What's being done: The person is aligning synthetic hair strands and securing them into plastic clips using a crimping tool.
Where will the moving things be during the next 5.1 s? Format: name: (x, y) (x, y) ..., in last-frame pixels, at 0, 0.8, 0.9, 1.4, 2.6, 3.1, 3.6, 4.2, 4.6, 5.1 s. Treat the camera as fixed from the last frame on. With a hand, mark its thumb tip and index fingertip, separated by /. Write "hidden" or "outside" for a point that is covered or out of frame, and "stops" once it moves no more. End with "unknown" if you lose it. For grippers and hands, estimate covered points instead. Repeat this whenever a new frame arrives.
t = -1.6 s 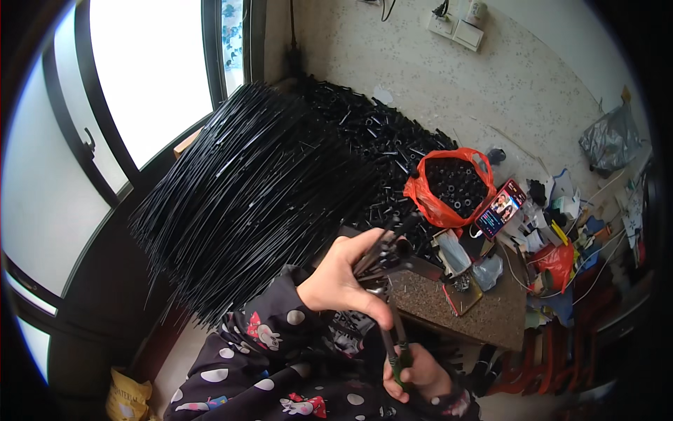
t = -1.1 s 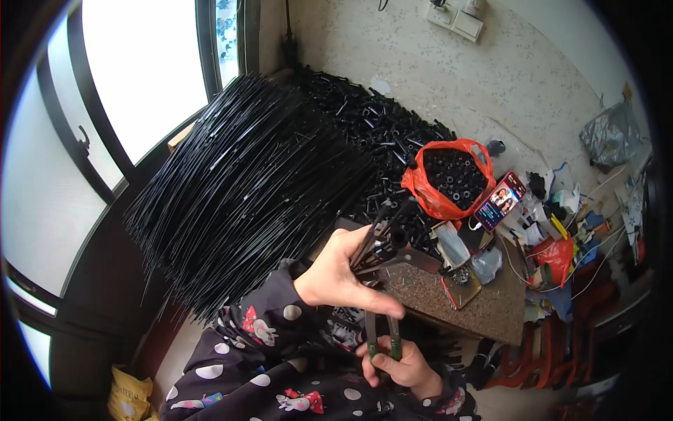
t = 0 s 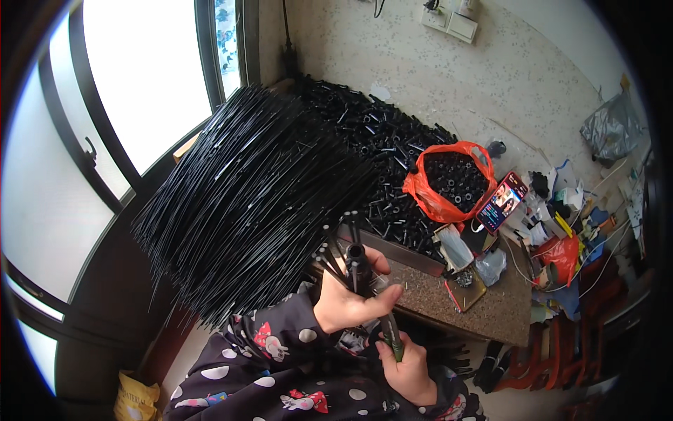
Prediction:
green-handled pincers: (388, 319) (418, 301) (422, 298) (386, 330) (394, 328) (390, 336) (467, 282) (466, 276) (485, 289) (487, 300)
black rib bundle with plastic hub: (351, 263) (358, 253) (354, 250) (373, 263) (386, 265) (397, 275) (387, 270) (388, 273) (419, 292) (410, 299)
left hand: (399, 298)/(386, 264) (373, 289)/(373, 275) (372, 282)/(370, 270) (386, 284)/(384, 270) (408, 319)/(404, 269) (420, 309)/(410, 281) (415, 301)/(409, 270) (413, 304)/(409, 280) (437, 329)/(438, 283) (431, 332)/(423, 274)
right hand: (380, 345)/(384, 336) (439, 337)/(444, 327) (446, 334)/(448, 322) (384, 365)/(382, 344) (390, 354)/(392, 337) (372, 363)/(372, 358) (465, 289)/(471, 283) (468, 286)/(473, 280) (434, 317)/(442, 298) (418, 316)/(435, 306)

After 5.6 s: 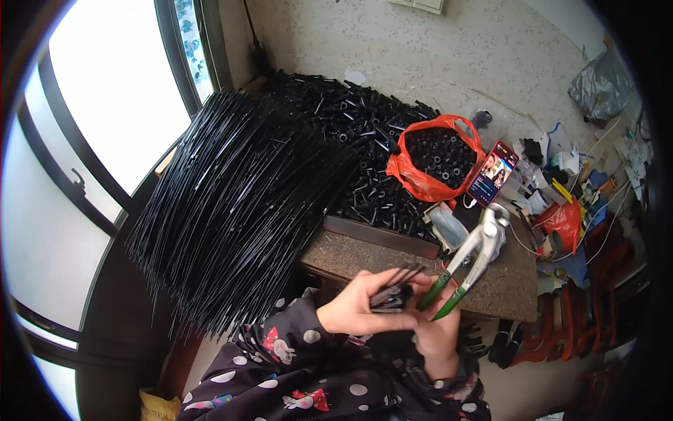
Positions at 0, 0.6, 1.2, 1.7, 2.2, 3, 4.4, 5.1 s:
green-handled pincers: (465, 263) (394, 330) (398, 314) (429, 277) (436, 284) (438, 274) stops
black rib bundle with plastic hub: (392, 295) (362, 266) (352, 259) (351, 256) (316, 273) (417, 297) (433, 281) (374, 310)
left hand: (410, 320)/(419, 267) (393, 299)/(382, 278) (397, 298)/(383, 269) (383, 284)/(383, 252) (187, 209)/(208, 225) (414, 301)/(417, 283) (419, 158)/(420, 158) (385, 287)/(395, 282)
right hand: (407, 307)/(421, 294) (402, 356)/(384, 333) (395, 339)/(395, 316) (430, 305)/(435, 297) (436, 306)/(449, 282) (438, 302)/(439, 292) (462, 257)/(462, 251) (402, 301)/(409, 286)

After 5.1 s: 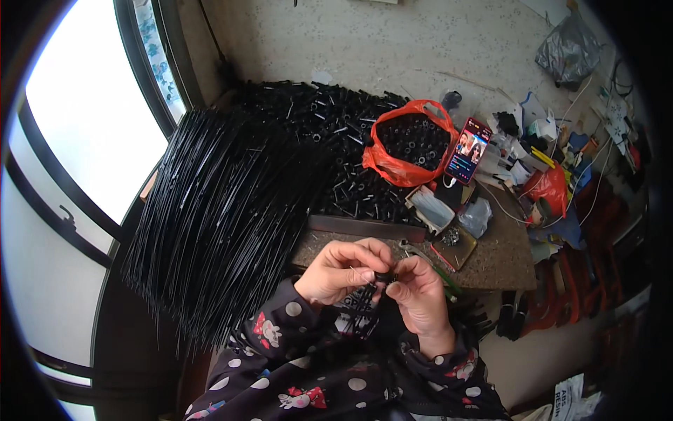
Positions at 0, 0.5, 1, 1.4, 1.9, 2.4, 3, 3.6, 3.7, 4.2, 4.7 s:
green-handled pincers: (429, 263) (429, 263) (429, 263) (429, 263) (429, 263) (435, 260) (405, 288) (375, 314) (383, 303) (392, 290) (403, 297)
black rib bundle with plastic hub: (366, 300) (383, 292) (394, 283) (382, 289) (363, 284) (343, 280) (341, 265) (342, 271) (338, 270) (346, 269) (353, 274)
small round black plastic cap: (383, 278) (397, 278) (414, 270) (390, 278) (367, 275) (342, 272) (340, 268) (338, 264) (334, 262) (340, 261) (348, 265)
left hand: (372, 275)/(381, 269) (388, 282)/(392, 268) (396, 279)/(396, 265) (400, 287)/(393, 266) (370, 280)/(387, 290) (367, 278)/(360, 284) (339, 234)/(367, 234) (361, 264)/(375, 254) (358, 261)/(367, 247) (384, 289)/(370, 253) (387, 299)/(376, 256)
right hand: (392, 287)/(397, 271) (404, 289)/(392, 269) (413, 279)/(414, 260) (398, 285)/(402, 278) (390, 293)/(409, 266) (424, 294)/(435, 283) (421, 327)/(430, 320) (386, 347)/(377, 334) (394, 325)/(399, 298) (408, 313)/(417, 286) (412, 312)/(422, 282)

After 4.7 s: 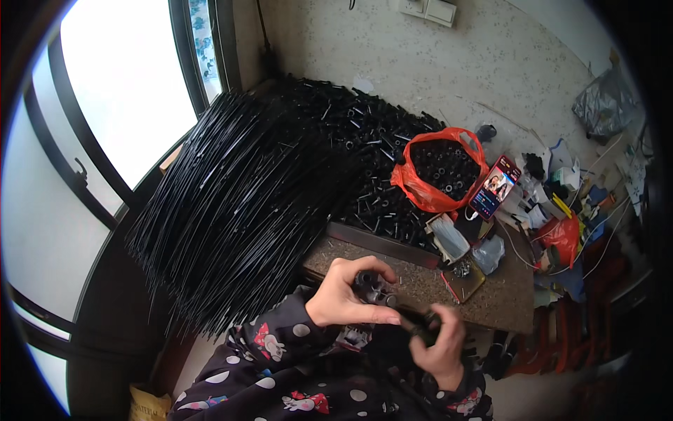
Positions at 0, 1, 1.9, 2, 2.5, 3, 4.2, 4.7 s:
green-handled pincers: (408, 320) (440, 274) (488, 263) (486, 274) (482, 294) (402, 323) (393, 326) (401, 297)
black rib bundle with plastic hub: (368, 290) (371, 279) (399, 302) (411, 304) (398, 312) (351, 277) (363, 295) (352, 279)
small round black plastic cap: (365, 281) (368, 272) (405, 294) (417, 295) (402, 306) (350, 267) (357, 282) (354, 271)
left hand: (397, 321)/(393, 277) (403, 289)/(398, 258) (428, 311)/(432, 280) (440, 312)/(442, 274) (431, 330)/(426, 276) (384, 313)/(390, 244) (398, 303)/(391, 285) (380, 274)/(371, 243)
right hand: (413, 336)/(429, 309) (436, 295)/(437, 296) (450, 282)/(459, 276) (440, 296)/(449, 287) (414, 315)/(432, 304) (402, 350)/(397, 341) (382, 349)/(383, 324) (403, 324)/(409, 302)

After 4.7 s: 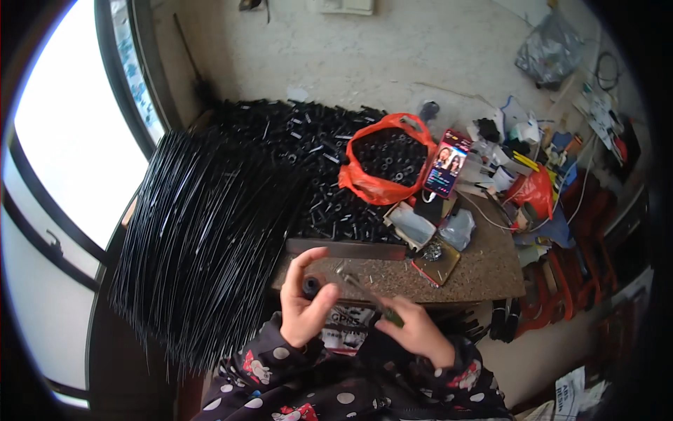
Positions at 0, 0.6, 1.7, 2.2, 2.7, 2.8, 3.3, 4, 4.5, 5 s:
green-handled pincers: (372, 297) (400, 280) stops
black rib bundle with plastic hub: (311, 293) (388, 267) (497, 259) stops
small round black plastic cap: (310, 285) (256, 183) hidden hidden hidden hidden hidden hidden hidden hidden
left hand: (337, 283)/(321, 254) (235, 179)/(280, 152) (353, 255)/(339, 247) (266, 253)/(264, 254) (199, 258)/(192, 246) (195, 261)/(192, 256) (205, 237)/(195, 235) (181, 235)/(177, 233) (187, 217)/(176, 215) (174, 200)/(152, 208)
right hand: (381, 322)/(382, 299) (381, 327)/(386, 293) (482, 269)/(480, 253) (481, 405)/(472, 405) unknown

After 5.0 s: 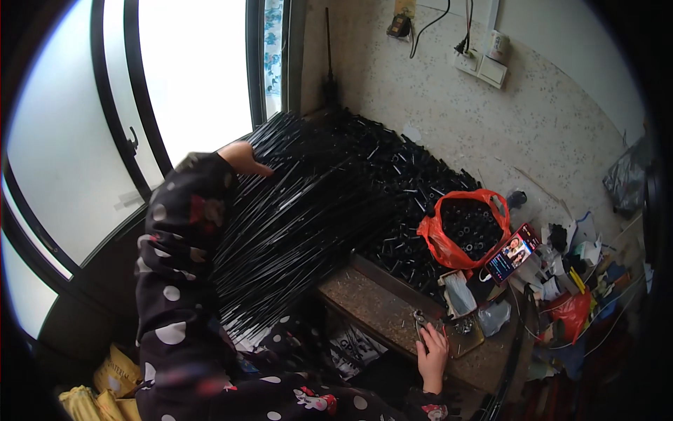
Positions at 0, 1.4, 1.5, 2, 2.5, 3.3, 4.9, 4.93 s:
bunch of thin black rods: hidden (444, 182) (423, 206) (433, 240) (442, 255) (433, 237) (431, 243) (431, 244)
left hand: (271, 172)/(246, 167) (442, 220)/(436, 218) (429, 245)/(424, 245) (436, 260)/(440, 261) (399, 157)/(402, 174) (404, 278)/(409, 270) (439, 285)/(448, 277) (437, 282)/(446, 274)
right hand: (419, 344)/(424, 331) (431, 353)/(436, 341) (423, 350)/(429, 335) (387, 330)/(393, 315) (411, 320)/(411, 310) (399, 320)/(401, 307) (413, 317)/(424, 308) (403, 322)/(415, 311)

